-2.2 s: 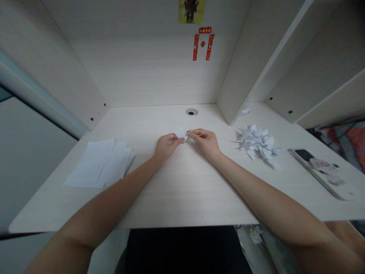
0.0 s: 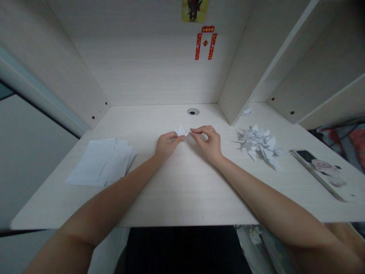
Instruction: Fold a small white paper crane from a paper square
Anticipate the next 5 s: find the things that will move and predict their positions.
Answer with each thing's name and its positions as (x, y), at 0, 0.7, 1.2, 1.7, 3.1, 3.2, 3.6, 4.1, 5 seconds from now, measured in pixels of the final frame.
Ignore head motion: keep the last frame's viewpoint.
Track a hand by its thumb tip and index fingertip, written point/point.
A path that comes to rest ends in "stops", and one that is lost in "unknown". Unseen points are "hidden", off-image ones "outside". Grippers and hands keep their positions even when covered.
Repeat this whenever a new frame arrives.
right hand: (191, 133)/(191, 133) (191, 132)/(191, 133) (191, 132)/(191, 133) (190, 133)/(192, 134) (191, 131)/(191, 134) (190, 132)/(189, 130) (188, 136)/(185, 139) (188, 133)/(189, 138) (187, 136)/(192, 143)

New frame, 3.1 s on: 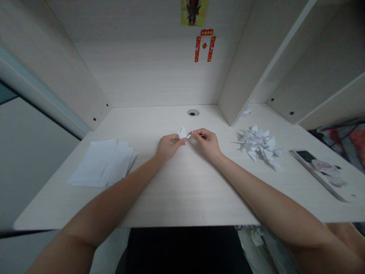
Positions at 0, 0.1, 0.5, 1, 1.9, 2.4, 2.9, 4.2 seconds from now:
small white paper crane: (183, 134) (182, 132) (182, 133) (186, 132) (187, 134) (189, 132) stops
left hand: (186, 139)/(185, 144) (184, 137)/(183, 142) (186, 138)/(183, 144) (180, 133)/(182, 135) (180, 133)/(180, 137) (180, 133)/(181, 135) (180, 133)/(181, 135) (184, 136)/(185, 136)
right hand: (192, 132)/(191, 135) (190, 133)/(189, 131) (188, 137)/(186, 140) (188, 134)/(189, 139) (188, 137)/(192, 143) stops

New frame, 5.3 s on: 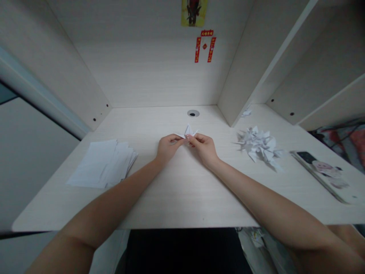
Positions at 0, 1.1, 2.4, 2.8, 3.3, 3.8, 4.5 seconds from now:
left hand: (188, 139)/(186, 141) (180, 137)/(181, 139) (186, 139)/(186, 141) stops
right hand: (187, 136)/(189, 144) (192, 134)/(188, 136) (190, 136)/(188, 136) (190, 133)/(194, 141) (196, 128)/(195, 140) (196, 128)/(195, 136) (191, 131)/(194, 143)

